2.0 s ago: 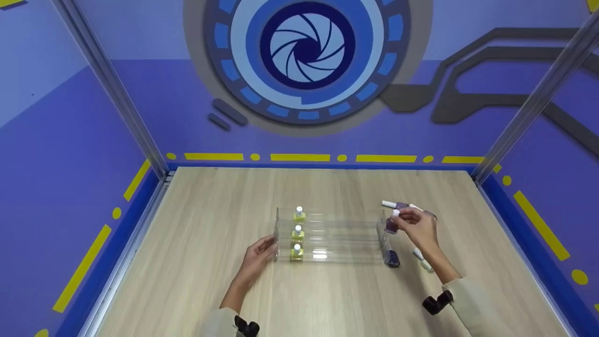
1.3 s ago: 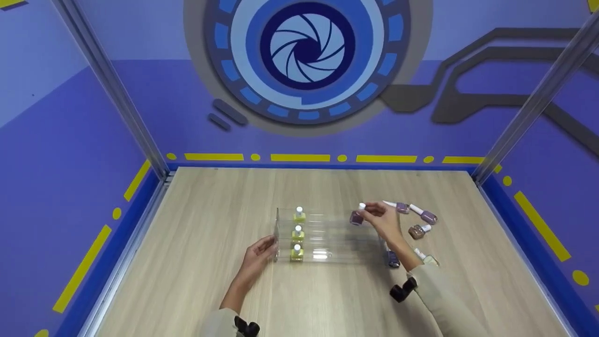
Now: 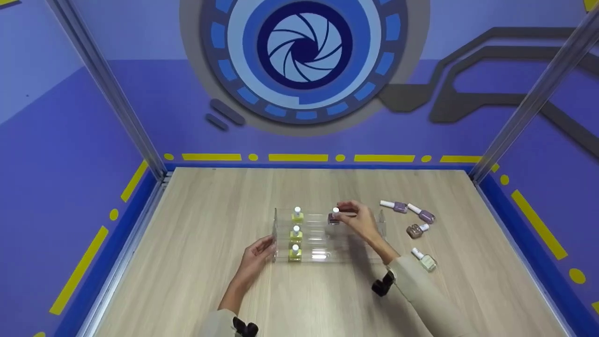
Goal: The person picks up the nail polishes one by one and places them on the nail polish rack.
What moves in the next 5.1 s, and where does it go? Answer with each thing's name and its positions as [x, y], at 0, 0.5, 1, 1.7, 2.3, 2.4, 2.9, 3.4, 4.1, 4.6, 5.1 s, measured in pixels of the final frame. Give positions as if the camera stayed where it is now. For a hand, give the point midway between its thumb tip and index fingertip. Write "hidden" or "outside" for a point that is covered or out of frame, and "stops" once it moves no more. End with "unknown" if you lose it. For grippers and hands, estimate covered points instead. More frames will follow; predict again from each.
navy nail polish bottle: [391, 257] [391, 257] [391, 257] [391, 257] [393, 253] [394, 251] [402, 238] [405, 228] [371, 226] [349, 229] [346, 229]
right hand: [340, 213] [370, 207] [400, 227] [389, 249] [391, 247] [393, 245] [405, 232] [408, 224] [376, 224] [355, 227] [350, 229]

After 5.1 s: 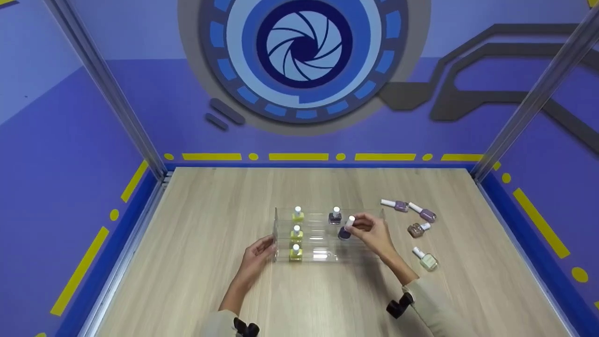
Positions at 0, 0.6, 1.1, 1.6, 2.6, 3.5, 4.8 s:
pale green nail polish bottle: [426, 259] [426, 259] [426, 259] [426, 259] [423, 258] [425, 256] [386, 238]
right hand: [351, 228] [345, 231] [342, 233] [361, 231] [420, 253] [423, 251] [390, 237]

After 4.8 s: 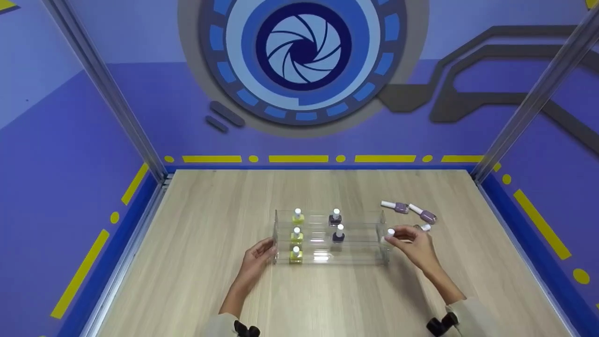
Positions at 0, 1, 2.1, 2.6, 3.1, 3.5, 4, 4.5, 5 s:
pale green nail polish bottle: [387, 240] [340, 252] [335, 255] stops
right hand: [390, 239] [343, 250] [359, 246] [413, 226] [434, 235] [426, 235] [428, 236] [427, 231] [424, 223]

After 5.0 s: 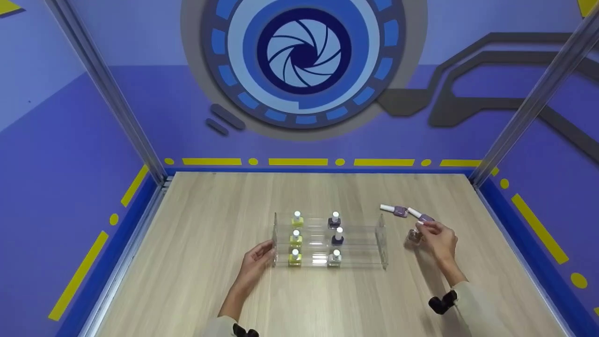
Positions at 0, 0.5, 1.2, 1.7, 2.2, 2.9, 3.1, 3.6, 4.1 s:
bronze glitter nail polish bottle: [416, 233] [400, 218] [373, 217] [369, 220] stops
right hand: [422, 227] [407, 213] [379, 213] [375, 217] [373, 221] [404, 207] [419, 205] [420, 216] [422, 217]

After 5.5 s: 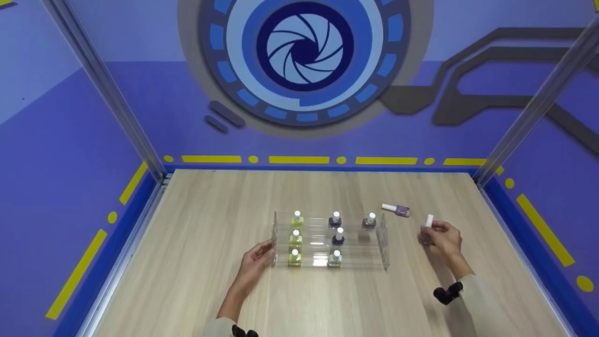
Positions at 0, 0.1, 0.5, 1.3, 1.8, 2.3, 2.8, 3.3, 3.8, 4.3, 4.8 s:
mauve nail polish bottle: [426, 231] [424, 230] [411, 222] [377, 235] [372, 238] stops
lavender nail polish bottle: [399, 210] [399, 210] [399, 210] [399, 210] [399, 210] [399, 210] [397, 210] [396, 208] [400, 209] [405, 214] [411, 219]
right hand: [428, 229] [426, 228] [414, 223] [378, 238] [374, 242] [382, 236] [409, 207] [404, 207] [403, 214] [407, 220] [413, 225]

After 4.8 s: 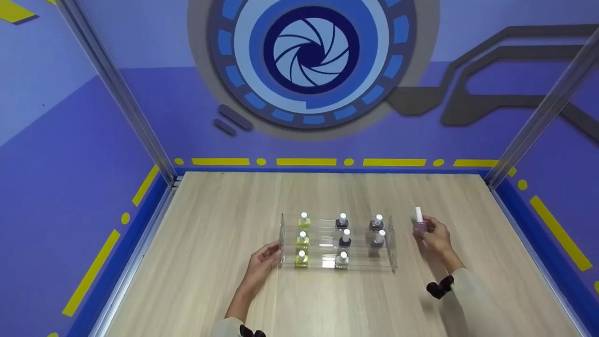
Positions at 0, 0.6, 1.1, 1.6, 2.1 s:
lavender nail polish bottle: [419, 221] [428, 228] [413, 237] [395, 247] [386, 255]
right hand: [422, 227] [426, 232] [410, 244] [393, 255] [384, 259]

